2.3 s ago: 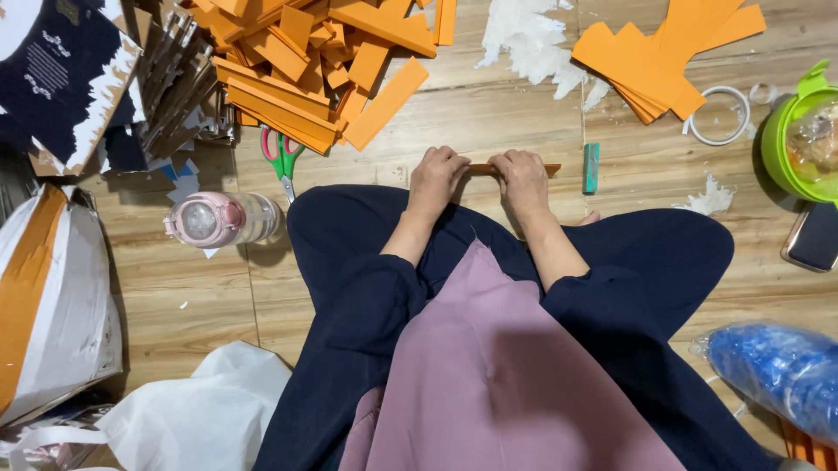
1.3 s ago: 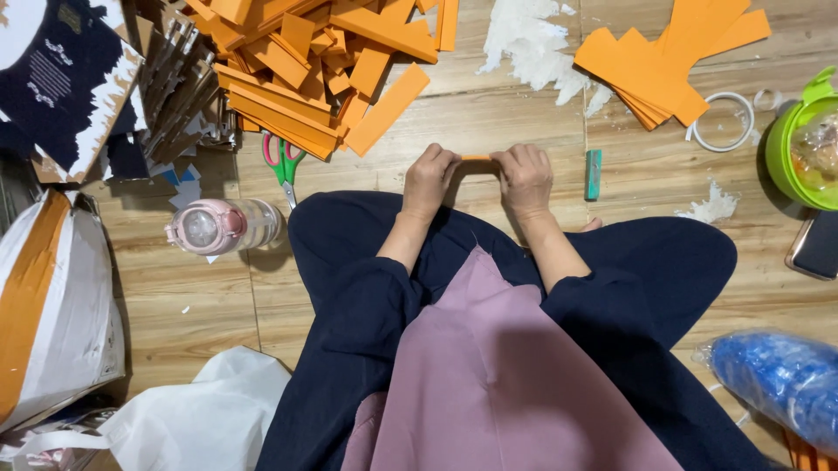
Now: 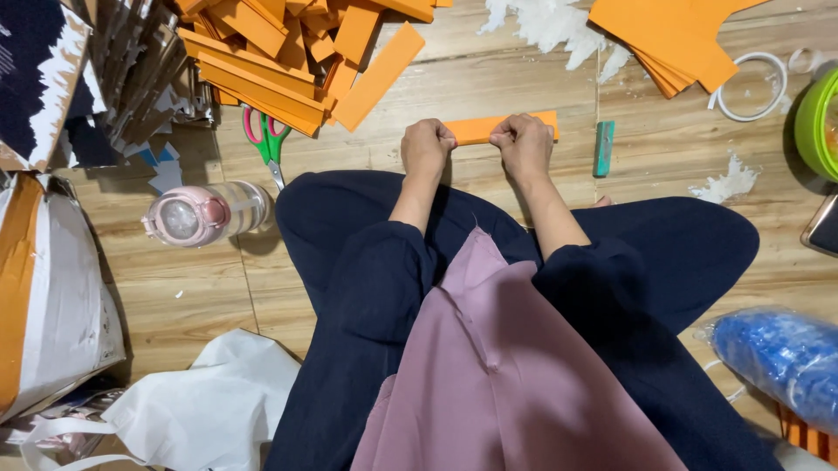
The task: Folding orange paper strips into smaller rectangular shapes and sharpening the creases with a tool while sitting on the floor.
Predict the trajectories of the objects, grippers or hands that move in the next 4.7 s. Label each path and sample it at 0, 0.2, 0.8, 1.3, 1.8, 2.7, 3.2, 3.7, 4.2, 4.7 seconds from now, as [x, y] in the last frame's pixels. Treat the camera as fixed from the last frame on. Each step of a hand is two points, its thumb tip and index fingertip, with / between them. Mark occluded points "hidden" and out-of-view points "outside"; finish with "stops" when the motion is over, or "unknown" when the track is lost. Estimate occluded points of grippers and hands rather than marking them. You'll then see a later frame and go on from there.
orange paper strip: [487, 130] [487, 131] [487, 131] [495, 133] [502, 129] stops
left hand: [452, 143]/[452, 142] [452, 143]/[451, 143] [453, 145]/[450, 144] [474, 165]/[475, 118] [511, 198]/[515, 138] [518, 196]/[518, 134] [524, 196]/[525, 133] [514, 196]/[523, 134] [463, 175]/[450, 145] [454, 139]/[451, 140]
right hand: [491, 141]/[497, 139] [491, 141]/[497, 138] [492, 142]/[496, 138] [500, 141]/[507, 138] [520, 143]/[526, 139] [549, 137]/[551, 130] [550, 137]/[554, 130] [521, 159]/[527, 132] [541, 156]/[550, 132] [536, 151]/[553, 141]

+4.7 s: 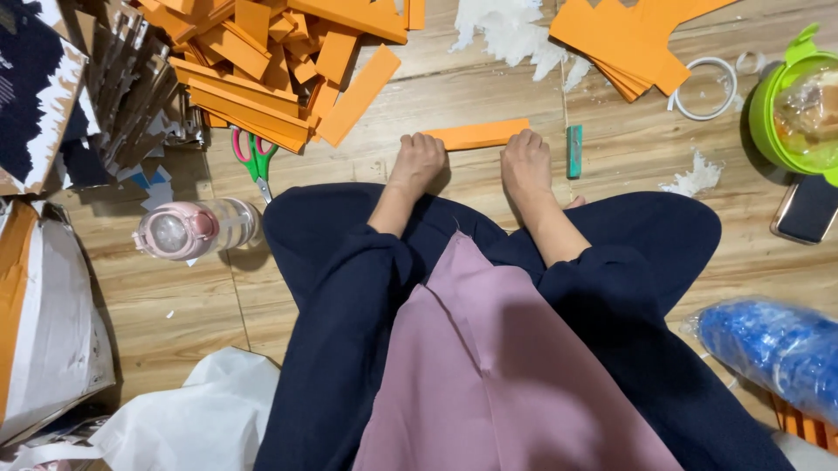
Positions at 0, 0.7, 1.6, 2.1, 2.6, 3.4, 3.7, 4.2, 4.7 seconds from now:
orange paper strip: [475, 135] [449, 128] [447, 129] [443, 123] [445, 126] [439, 152] [249, 19] hidden hidden
teal creasing tool: [574, 152] [574, 152] [490, 148] [450, 130] [443, 78] [568, 136] [582, 152] stops
left hand: [430, 145]/[428, 146] [458, 148]/[463, 109] [456, 169]/[445, 103] [453, 169]/[434, 99] [450, 177]/[434, 98] [437, 143]/[441, 143] [301, 10]/outside [417, 118]/[405, 74] [443, 119]/[425, 79]
right hand: [507, 153]/[521, 142] [467, 174]/[466, 181] [493, 158]/[498, 150] [455, 132]/[455, 123] [446, 81]/[451, 76] [557, 153]/[571, 126] [527, 142]/[535, 105] [555, 77]/[570, 45] [567, 41]/outside

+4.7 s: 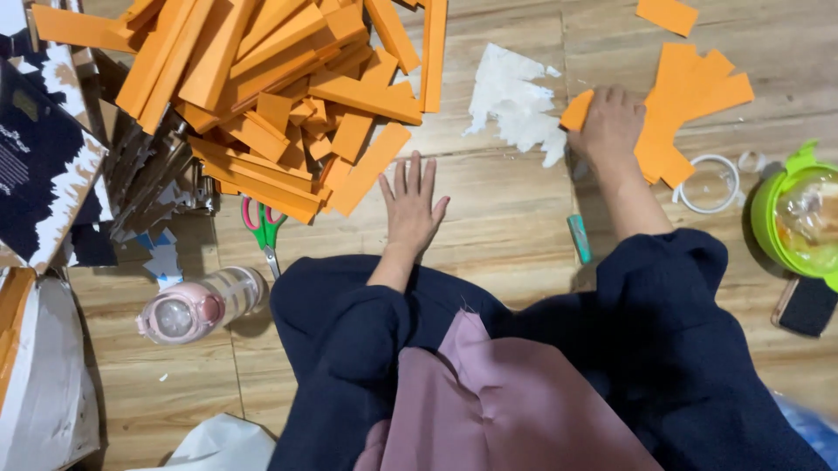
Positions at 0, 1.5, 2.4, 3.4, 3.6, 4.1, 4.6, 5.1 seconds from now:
teal creasing tool: [579, 238] hidden [583, 199] [593, 216] stops
stack of orange paper strips: hidden [514, 97] [509, 113] stops
orange paper strip: hidden hidden [509, 89] [475, 227] [475, 222] [468, 222] [456, 225] [456, 229]
left hand: [448, 200]/[432, 162] [452, 184]/[441, 139] [457, 113]/[462, 108] [444, 238]/[419, 193] [446, 230]/[443, 220] [457, 238]/[461, 220] [487, 226]/[472, 221] [485, 228]/[472, 220]
right hand: [571, 130]/[599, 96] [505, 149]/[514, 83] [593, 214]/[601, 198] [512, 224]/[514, 218] [507, 226]/[509, 219] [499, 223]/[512, 218] [498, 220]/[491, 218] [495, 222]/[490, 218]

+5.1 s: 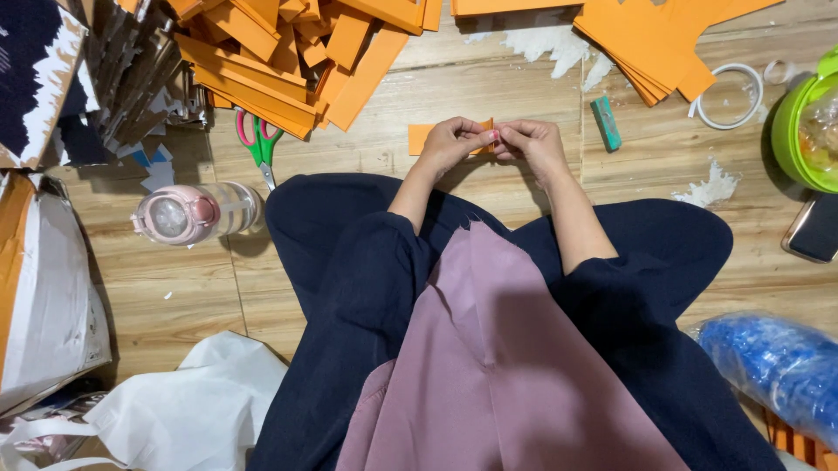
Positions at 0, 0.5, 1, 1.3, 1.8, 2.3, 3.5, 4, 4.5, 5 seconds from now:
orange paper strip: [465, 140] [463, 140] [425, 117] [396, 124] [484, 126] [493, 125] [485, 142] [485, 143] [479, 140] [477, 136]
orange paper strip: hidden hidden [491, 86] outside outside outside hidden hidden hidden hidden
left hand: [495, 136]/[481, 132] [493, 137]/[481, 132] [410, 127]/[405, 130] [381, 144]/[374, 152] [491, 166]/[478, 134] [450, 130]/[455, 125] [453, 138]/[454, 141] [453, 159]/[449, 164] [448, 154]/[446, 157] [443, 149]/[442, 154]
right hand: [506, 130]/[500, 127] [506, 128]/[500, 128] [535, 80]/[531, 78] outside [518, 134]/[515, 128] [523, 131]/[526, 124] [485, 136]/[486, 135] [479, 153]/[487, 156] [483, 151]/[489, 150] [478, 146]/[483, 146]

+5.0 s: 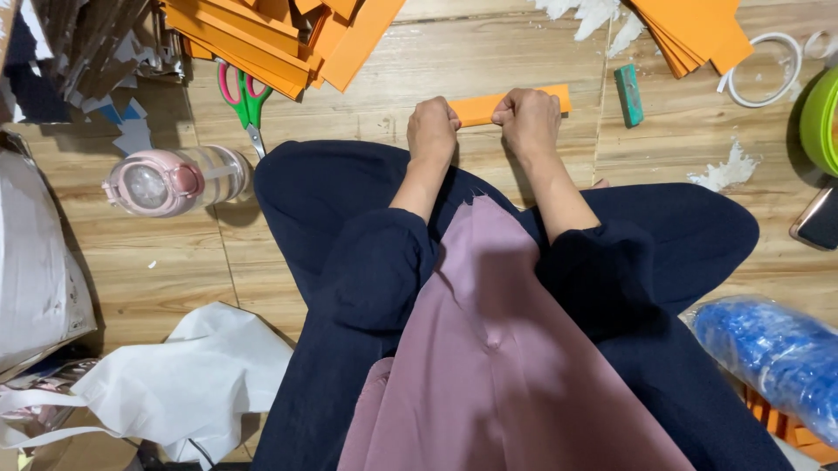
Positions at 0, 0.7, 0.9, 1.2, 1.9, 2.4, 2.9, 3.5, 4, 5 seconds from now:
teal creasing tool: [628, 96] [628, 96] [628, 96] [628, 96] [628, 96] [628, 96] [628, 96] [628, 96] [621, 84] [502, 45]
left hand: [457, 121]/[456, 126] [510, 163]/[523, 102] [519, 175]/[527, 113] [524, 176]/[527, 114] [526, 172]/[525, 113] [517, 169]/[522, 115] [462, 142]/[452, 117] [480, 109]/[488, 59] [486, 137]/[493, 73] [480, 154]/[481, 62]
right hand: [495, 118]/[501, 118] [519, 99]/[523, 112] [531, 119]/[535, 112] [559, 113]/[561, 107] [565, 110]/[569, 108] [517, 141]/[521, 115] [532, 148]/[557, 112] [497, 152]/[497, 159] [611, 100]/[636, 84] [504, 42]/[511, 37]

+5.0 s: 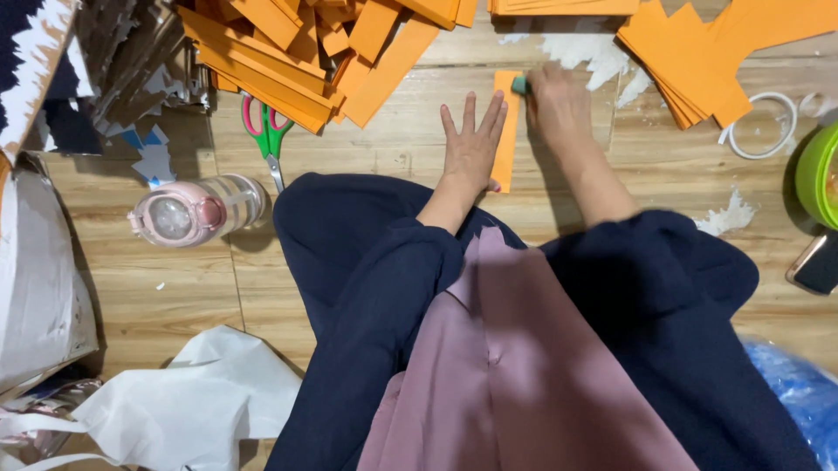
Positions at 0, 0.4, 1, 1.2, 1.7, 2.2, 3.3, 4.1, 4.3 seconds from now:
teal creasing tool: [521, 86] [509, 193] [515, 126] [522, 61] [636, 123] [657, 140] stops
orange paper strip: [505, 131] [506, 128] [505, 132] [504, 132] [464, 155] hidden hidden hidden hidden
orange paper strip: hidden hidden hidden hidden outside outside outside [531, 138] [531, 139]
left hand: [496, 187]/[502, 102] [495, 183]/[502, 100] [496, 188]/[503, 103] [495, 189]/[504, 105] [480, 153]/[477, 151] outside [527, 3]/outside [494, 161]/[464, 99] [488, 154]/[484, 106]
right hand: [526, 86]/[533, 82] [524, 199]/[522, 188] [525, 136]/[526, 127] [536, 71]/[534, 62] [632, 138]/[648, 127] [541, 138]/[579, 96] [532, 137]/[564, 98] [572, 145]/[585, 129] [562, 145]/[578, 122]

